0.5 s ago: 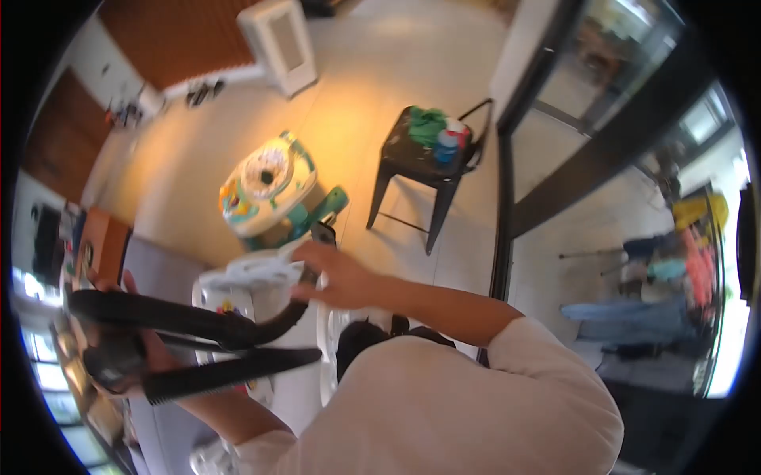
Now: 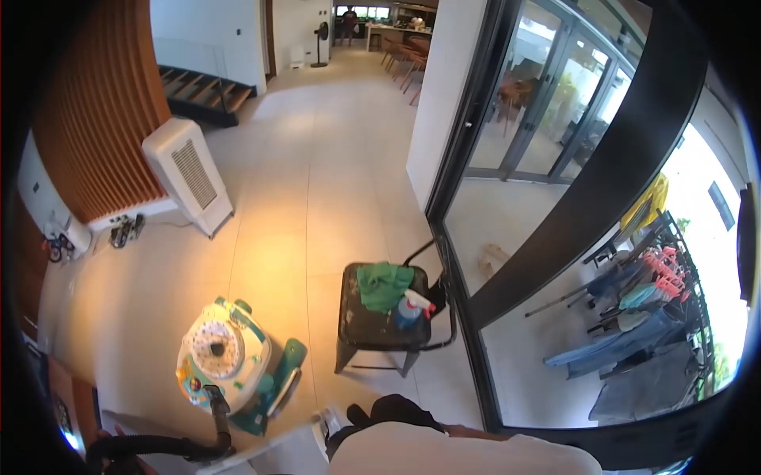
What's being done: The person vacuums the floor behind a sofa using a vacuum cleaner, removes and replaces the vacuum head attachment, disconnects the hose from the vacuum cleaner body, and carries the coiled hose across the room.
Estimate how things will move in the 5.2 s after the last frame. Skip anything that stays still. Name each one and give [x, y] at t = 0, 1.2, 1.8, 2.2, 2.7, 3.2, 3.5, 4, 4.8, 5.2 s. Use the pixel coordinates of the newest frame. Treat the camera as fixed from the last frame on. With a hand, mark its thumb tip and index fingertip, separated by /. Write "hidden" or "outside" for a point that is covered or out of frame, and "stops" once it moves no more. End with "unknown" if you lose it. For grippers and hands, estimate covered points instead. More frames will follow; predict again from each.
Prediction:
black coiled vacuum hose with nozzle: [149, 445] [217, 162] [235, 151] [224, 151] [187, 156] [114, 189] [85, 215] [60, 225] [47, 248] [41, 262]
right hand: [435, 421]/[446, 431] [399, 361]/[396, 370] [361, 323]/[357, 336] [308, 243]/[317, 257] [197, 161]/[200, 164] [116, 195]/[114, 196] [86, 213]/[85, 215] [58, 224]/[58, 225] [45, 240]/[46, 238] [37, 252]/[39, 251]

